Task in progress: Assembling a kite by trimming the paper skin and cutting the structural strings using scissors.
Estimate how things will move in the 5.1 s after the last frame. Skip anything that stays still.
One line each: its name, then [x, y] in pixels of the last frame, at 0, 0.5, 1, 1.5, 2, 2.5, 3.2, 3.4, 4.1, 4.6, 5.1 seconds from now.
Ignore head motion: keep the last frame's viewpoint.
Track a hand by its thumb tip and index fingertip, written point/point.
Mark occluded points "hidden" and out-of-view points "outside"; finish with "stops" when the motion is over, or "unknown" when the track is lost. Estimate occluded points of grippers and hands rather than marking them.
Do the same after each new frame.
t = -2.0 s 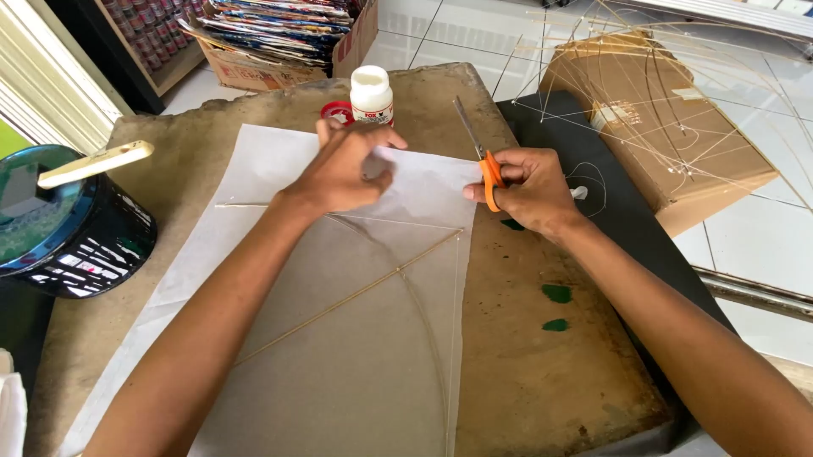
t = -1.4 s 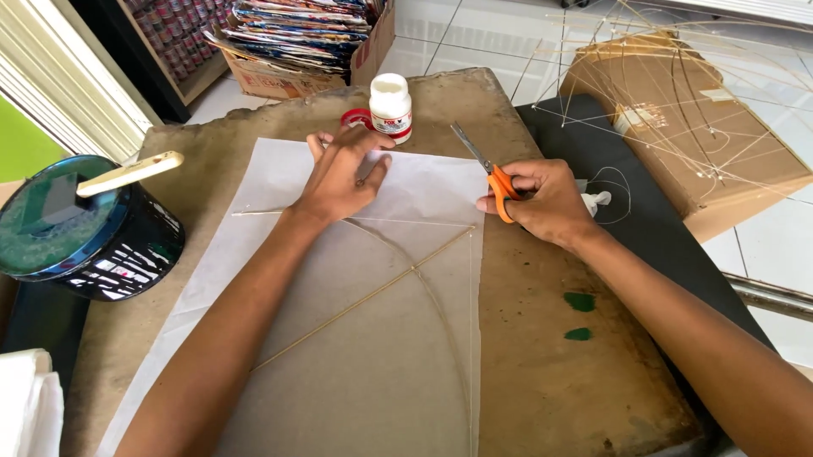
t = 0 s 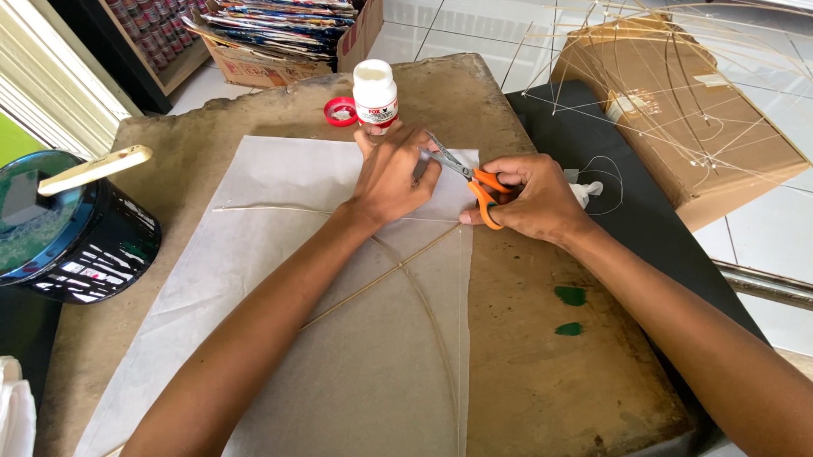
orange-handled scissors: [474, 179] [506, 160] [513, 167] [538, 202] [539, 206] [535, 213] [548, 218] [543, 217] [510, 209] stops
left hand: [432, 160]/[431, 151] [432, 157]/[433, 154] [435, 159]/[435, 149] [432, 152]/[433, 153] [429, 145]/[432, 152] [458, 168]/[459, 148] [472, 156]/[474, 152] [478, 152]/[477, 151] stops
right hand: [458, 223]/[468, 186] [490, 205]/[495, 176] [501, 209]/[504, 192] [543, 250]/[527, 224] [546, 248]/[535, 236] [546, 259]/[527, 226] [564, 260]/[551, 235] [556, 259]/[544, 238] [530, 245]/[517, 225] stops

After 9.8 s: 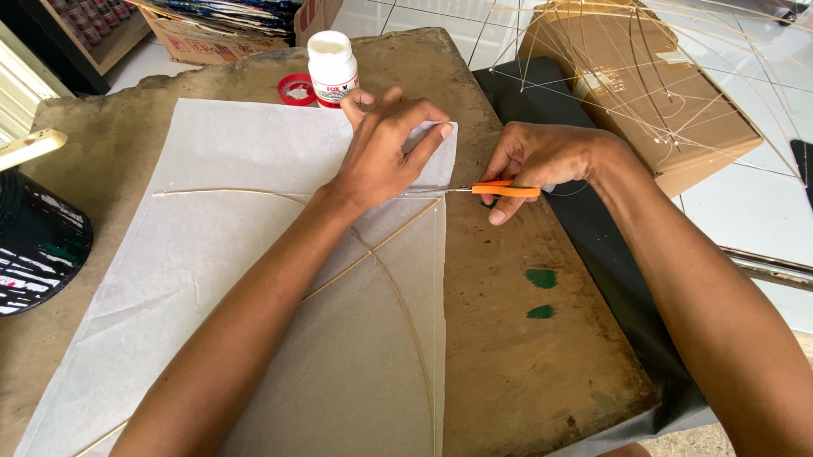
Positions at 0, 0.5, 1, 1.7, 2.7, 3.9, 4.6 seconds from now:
left hand: [444, 126]/[446, 129] [446, 126]/[447, 127] [445, 124]/[446, 127] [444, 138]/[446, 132] [445, 138]/[453, 141] [444, 128]/[436, 144] [449, 129]/[453, 128]

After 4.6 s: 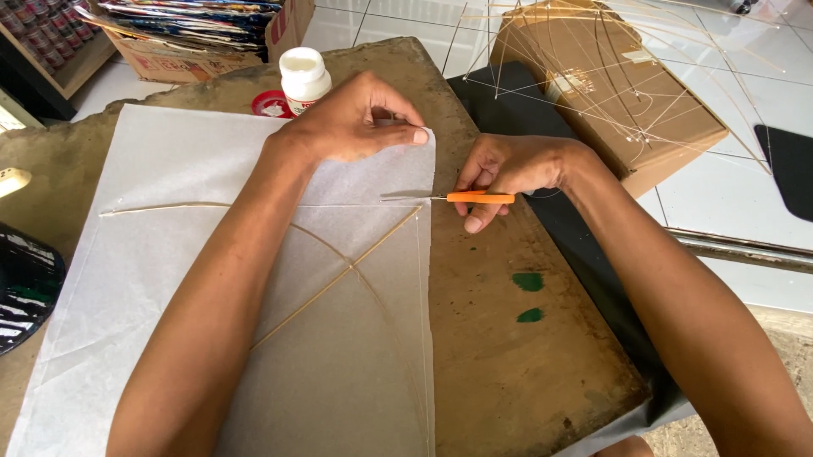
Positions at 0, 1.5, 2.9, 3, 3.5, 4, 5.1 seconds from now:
orange-handled scissors: [450, 197] [449, 194] [442, 194] [442, 195] [440, 196] [442, 196] [429, 196]
left hand: [426, 141]/[429, 140] [428, 141]/[408, 152] [429, 137]/[421, 145] stops
right hand: [467, 231]/[467, 222] [467, 229]/[470, 219] [458, 227]/[457, 218] [458, 228]/[457, 219] [459, 230]/[456, 220] [461, 231]/[458, 222] [447, 231]/[443, 223]

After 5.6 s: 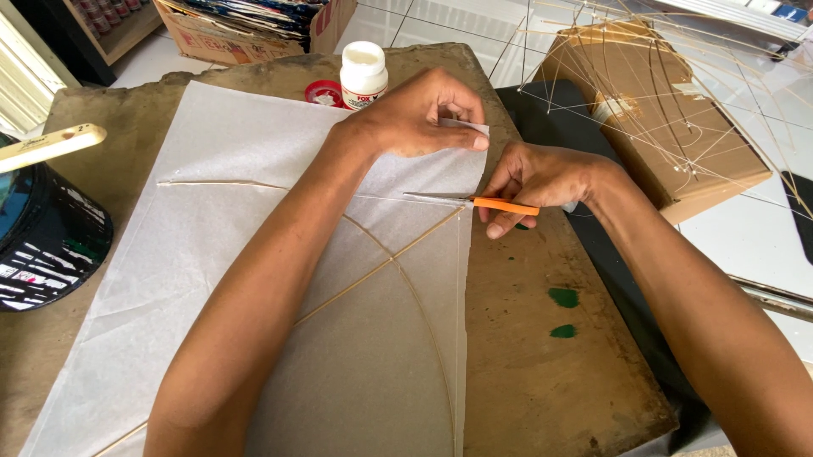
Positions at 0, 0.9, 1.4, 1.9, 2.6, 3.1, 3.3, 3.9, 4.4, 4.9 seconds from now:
orange-handled scissors: [475, 201] [459, 201] [452, 201] [441, 199] [441, 202] [454, 207] [458, 207] [441, 203] stops
white paper kite with bamboo frame: [295, 307] [293, 308] [295, 309] [293, 310] [293, 315] [306, 324] [314, 327] [308, 321] stops
left hand: [487, 143]/[477, 149] [487, 144]/[473, 150] [488, 145]/[473, 149] [488, 144]/[474, 147] [456, 134]/[421, 136] [390, 132]/[390, 146] [391, 134]/[386, 146] [392, 129]/[380, 136] [398, 122]/[387, 131] [400, 120]/[388, 129]
right hand: [490, 236]/[485, 229] [474, 235]/[472, 227] [471, 236]/[432, 192] [453, 235]/[440, 201] [455, 237]/[457, 219] [467, 241]/[482, 227] [477, 243]/[482, 223] [461, 237]/[469, 223] [458, 238]/[455, 214] [455, 234]/[456, 206]

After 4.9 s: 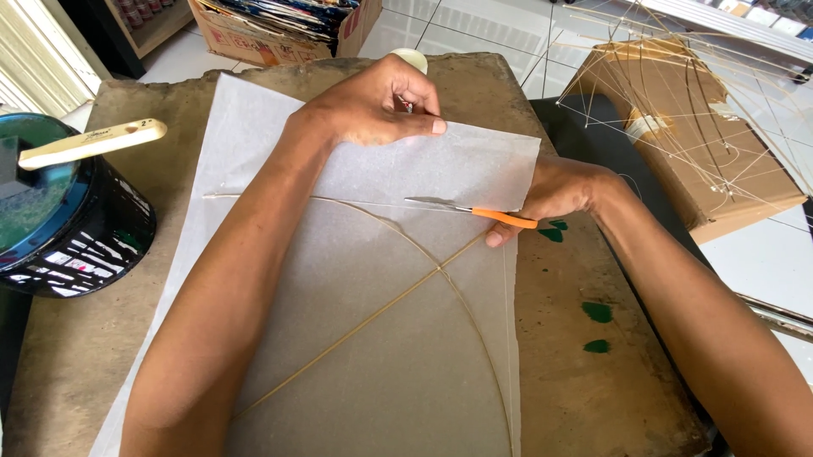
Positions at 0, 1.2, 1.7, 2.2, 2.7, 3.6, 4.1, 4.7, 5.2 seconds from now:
orange-handled scissors: [474, 211] [472, 206] [470, 204] [470, 202] [471, 201] [470, 195] [466, 197] stops
left hand: [445, 128]/[433, 136] [475, 132]/[448, 138] stops
right hand: [491, 243]/[491, 215] [490, 240]/[468, 194] [486, 238]/[460, 186] [490, 236]/[456, 178] [492, 235]/[458, 190] [490, 227]/[453, 176] [485, 228]/[451, 176] stops

